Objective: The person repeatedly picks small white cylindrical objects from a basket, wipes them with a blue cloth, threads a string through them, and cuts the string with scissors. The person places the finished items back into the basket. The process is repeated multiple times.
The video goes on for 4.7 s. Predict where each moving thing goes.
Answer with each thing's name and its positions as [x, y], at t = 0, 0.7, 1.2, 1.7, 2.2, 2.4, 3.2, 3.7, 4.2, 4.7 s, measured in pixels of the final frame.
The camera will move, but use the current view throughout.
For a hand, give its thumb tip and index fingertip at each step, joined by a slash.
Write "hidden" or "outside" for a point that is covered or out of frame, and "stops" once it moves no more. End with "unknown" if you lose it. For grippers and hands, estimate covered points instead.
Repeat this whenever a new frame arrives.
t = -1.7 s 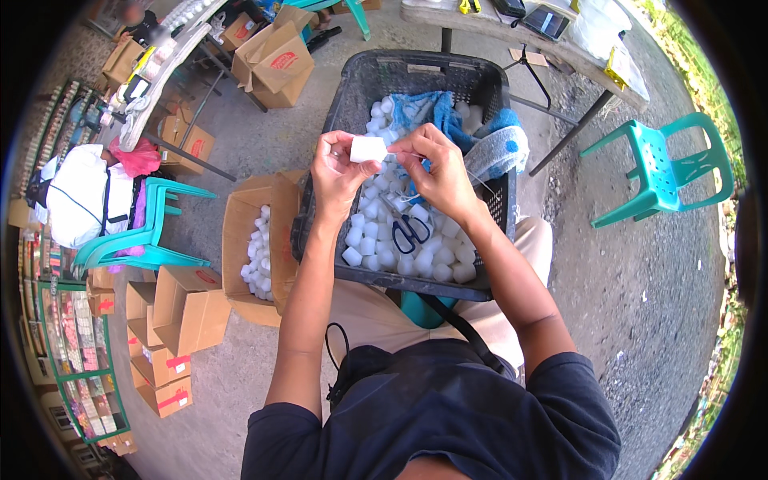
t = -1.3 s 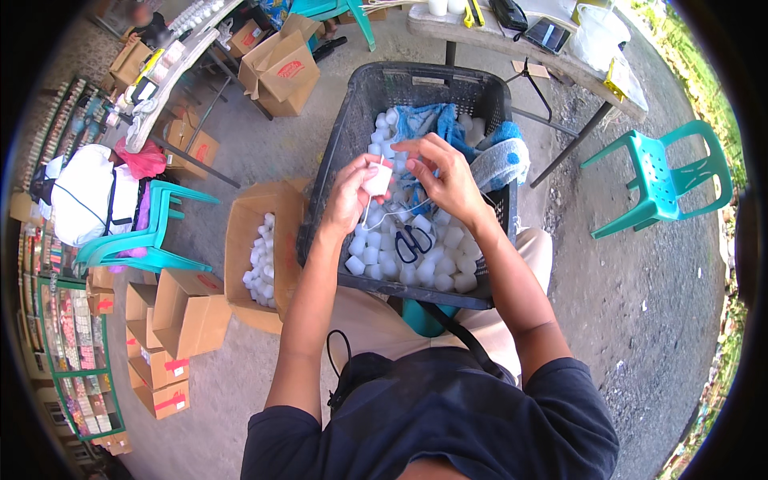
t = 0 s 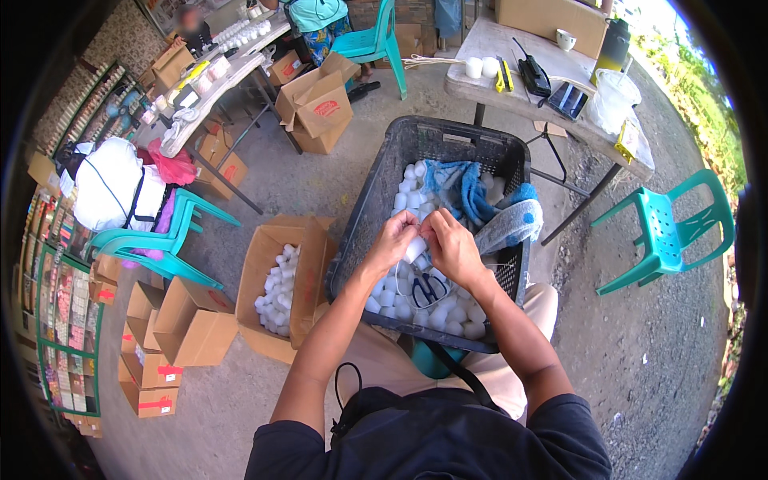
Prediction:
small white cylinder: [414, 248] [417, 251] [421, 243] [420, 241] [418, 251] [416, 248] [386, 223] [390, 262] [410, 265] [412, 266]
blue-handled scissors: [426, 284] [426, 284] [426, 284] [426, 284] [426, 284] [426, 284] [426, 284] [423, 245] [500, 224] [503, 232]
white string: [402, 288] [413, 295] [419, 290] [433, 289] [415, 304] [416, 303] [407, 284] [405, 296] [418, 309] [416, 313]
left hand: [416, 227]/[419, 227] [423, 225]/[423, 222] [423, 219]/[417, 215] [423, 219]/[419, 215] [420, 219]/[422, 223] [416, 215]/[418, 220] [377, 221]/[397, 213] [400, 267]/[398, 249] [415, 268]/[416, 259] [413, 270]/[419, 259]
right hand: [433, 233]/[431, 230] [429, 224]/[430, 224] [430, 220]/[430, 221] [432, 216]/[432, 219] [429, 225]/[432, 224] [432, 227]/[435, 224] [417, 256]/[421, 261] [426, 246]/[421, 233] [461, 245]/[471, 204] [455, 266]/[466, 224]

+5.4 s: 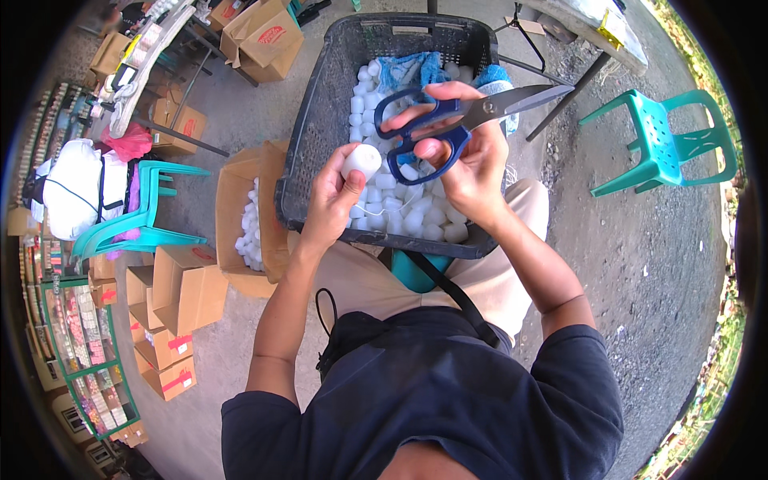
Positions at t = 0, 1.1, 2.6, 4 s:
small white cylinder: [361, 162] [307, 131] hidden hidden
blue-handled scissors: [456, 119] [364, 188] [410, 209] [410, 209]
blue and white cloth: [412, 74] [412, 74] [431, 61] [411, 112]
white string: [377, 212] [364, 156] hidden hidden
left hand: [364, 172]/[369, 155] [295, 142]/[315, 126] [376, 195]/[383, 178] [360, 73]/[391, 76]
right hand: [402, 153]/[411, 103] [357, 177]/[348, 204] [437, 63]/[430, 54] [378, 112]/[368, 91]

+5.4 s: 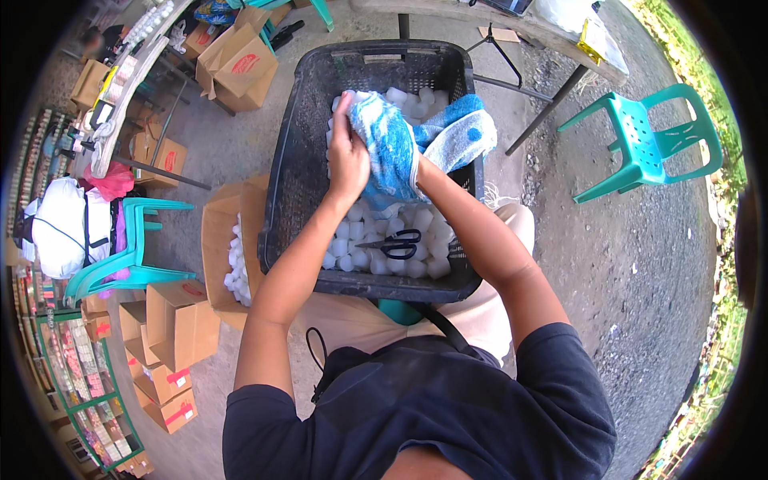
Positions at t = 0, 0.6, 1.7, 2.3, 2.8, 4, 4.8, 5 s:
small white cylinder: hidden [373, 107] [328, 113] [352, 168] [347, 170] [358, 121] [367, 128] [367, 128]
blue and white cloth: [386, 146] [409, 157] [392, 173] stops
white string: hidden hidden hidden [396, 129] [388, 91] [394, 143] stops
left hand: [372, 120]/[352, 96] [376, 112]/[374, 96] [319, 95]/[333, 97] [380, 139]/[388, 149] [378, 144]/[372, 159] [342, 107]/[363, 108] [348, 107]/[372, 116] [349, 108]/[371, 115]
right hand: [366, 137]/[362, 111] [376, 142]/[367, 120] [368, 219]/[366, 214] [416, 123]/[420, 120] [430, 135]/[416, 100] [396, 148]/[399, 142] stops

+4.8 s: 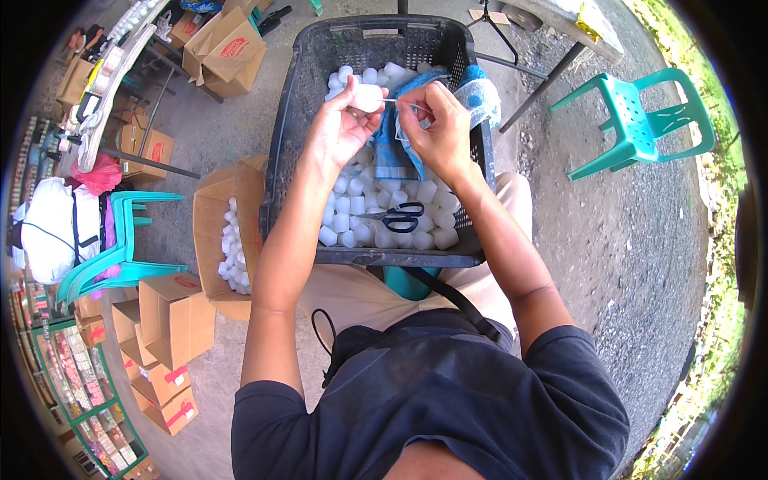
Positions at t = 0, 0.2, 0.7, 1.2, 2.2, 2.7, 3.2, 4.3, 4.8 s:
small white cylinder: [367, 97] [367, 96] [371, 97] [370, 91] [371, 120] [379, 129] [369, 131] hidden [387, 134]
white string: [400, 106] [400, 106] [401, 121] [396, 117] [390, 145] [390, 159] [381, 158] [392, 130] [397, 135]
left hand: [349, 76]/[371, 86] [350, 76]/[370, 85] [355, 78]/[371, 83] [355, 77]/[367, 81] [381, 98]/[387, 94] [390, 107]/[396, 104] [385, 101]/[388, 105] [393, 99]/[384, 98] [392, 103]/[390, 105]
right hand: [404, 108]/[410, 104] [402, 109]/[408, 105] [397, 109]/[402, 104] [401, 103]/[405, 98] [411, 92]/[419, 93] [425, 88]/[429, 85] [403, 111]/[403, 106] [399, 103]/[395, 103] [404, 104]/[407, 102]

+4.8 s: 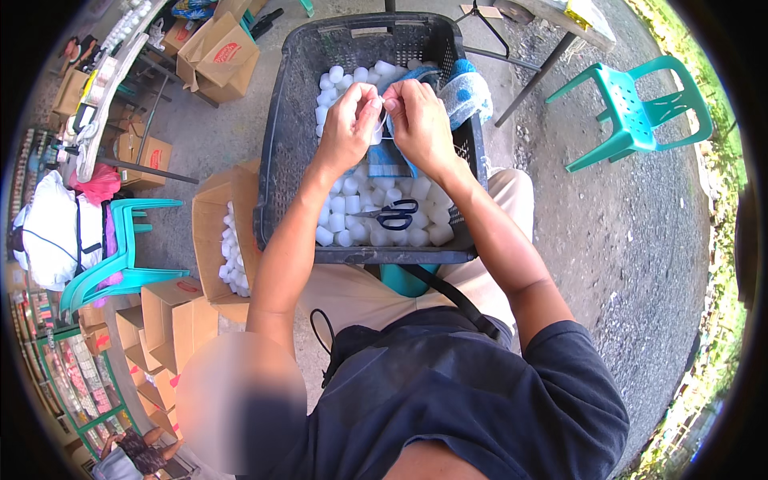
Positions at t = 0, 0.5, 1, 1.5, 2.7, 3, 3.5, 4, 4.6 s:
small white cylinder: [376, 132] [373, 135] [358, 91] [306, 122] [326, 166] [337, 169] [335, 180] [262, 145] [286, 165]
blue-handled scissors: [388, 215] [388, 215] [388, 215] [388, 215] [445, 92] [399, 135] [386, 148] [376, 166] [345, 201]
white string: [385, 132] [387, 131] [380, 176] [365, 192] [373, 192] [364, 200] [355, 207] [334, 170] [375, 149]
left hand: [379, 100]/[378, 103] [382, 100]/[380, 116] [341, 79]/[362, 73] [305, 128]/[312, 109] [341, 175]/[327, 149] [346, 180]/[333, 155] [344, 191]/[332, 163] [262, 150]/[268, 139] [286, 165]/[284, 149]
right hand: [391, 101]/[394, 100] [397, 108]/[395, 102] [369, 116]/[374, 115] [390, 214]/[381, 202] [386, 128]/[392, 72] [376, 152]/[374, 101] [373, 167]/[363, 120] [373, 178]/[357, 167] [333, 192]/[329, 209]

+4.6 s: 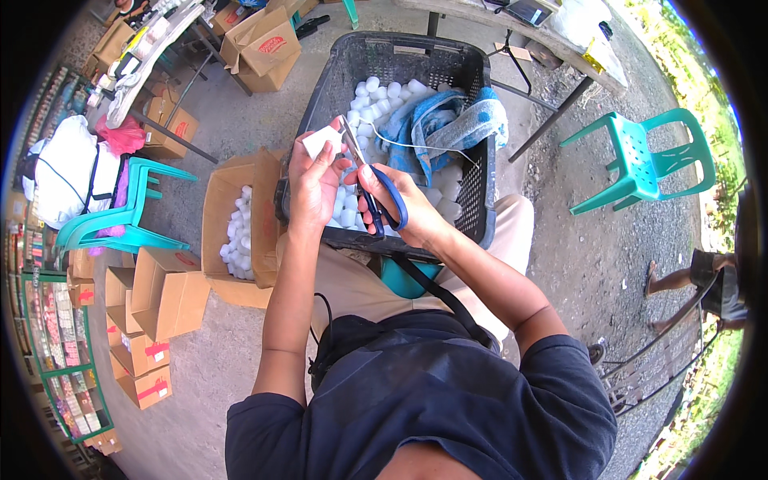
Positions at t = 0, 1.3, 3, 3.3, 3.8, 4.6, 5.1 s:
small white cylinder: [322, 143] [264, 152] hidden hidden hidden hidden hidden
small white cylinder: hidden hidden hidden [386, 92] [387, 104] [433, 84] [385, 85]
blue-handled scissors: [370, 180] [390, 178] [389, 211] stops
blue and white cloth: [422, 128] [422, 128] [396, 104] [412, 101] [406, 105] [439, 100] [414, 116]
white string: [402, 145] [386, 167] hidden hidden hidden hidden hidden
left hand: [323, 142]/[323, 130] [263, 148]/[266, 145] [370, 95]/[374, 98] [375, 90]/[387, 90] [383, 96]/[393, 96] [426, 128]/[429, 105] [397, 98]/[379, 67]
right hand: [362, 169]/[352, 189] [377, 186]/[391, 178] [382, 95]/[372, 88] [397, 89]/[390, 82] [397, 87]/[390, 85] [444, 81]/[433, 85] [404, 93]/[395, 88]

